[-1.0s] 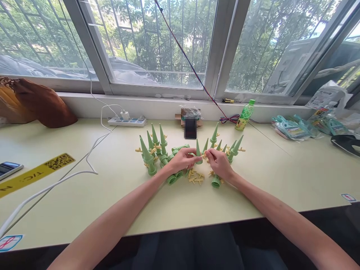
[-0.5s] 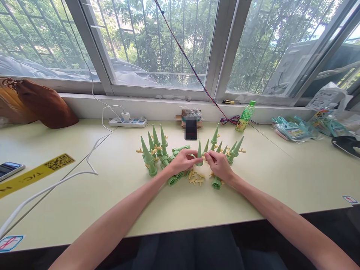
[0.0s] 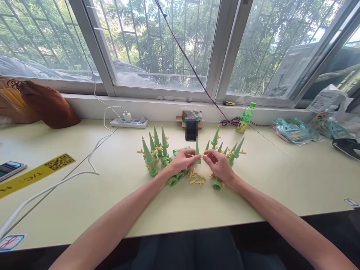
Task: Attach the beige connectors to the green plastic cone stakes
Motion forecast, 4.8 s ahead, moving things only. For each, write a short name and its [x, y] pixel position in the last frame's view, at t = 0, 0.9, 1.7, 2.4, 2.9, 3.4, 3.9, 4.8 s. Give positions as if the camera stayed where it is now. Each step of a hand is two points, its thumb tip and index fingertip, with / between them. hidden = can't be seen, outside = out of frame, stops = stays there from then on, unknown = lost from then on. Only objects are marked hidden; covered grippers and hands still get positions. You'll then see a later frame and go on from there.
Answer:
left hand: [202, 156]/[198, 161] [203, 159]/[201, 161] [200, 150]/[200, 155] [201, 152]/[200, 151] [197, 146]/[198, 157] [197, 146]/[196, 164] [197, 148]/[197, 166] [198, 149]/[198, 161]
right hand: [204, 157]/[204, 157] [205, 157]/[207, 165] [206, 157]/[204, 161] [206, 156]/[207, 162] [207, 155]/[205, 158] [206, 157]/[202, 157] [206, 156]/[203, 158] [206, 157]/[205, 161]

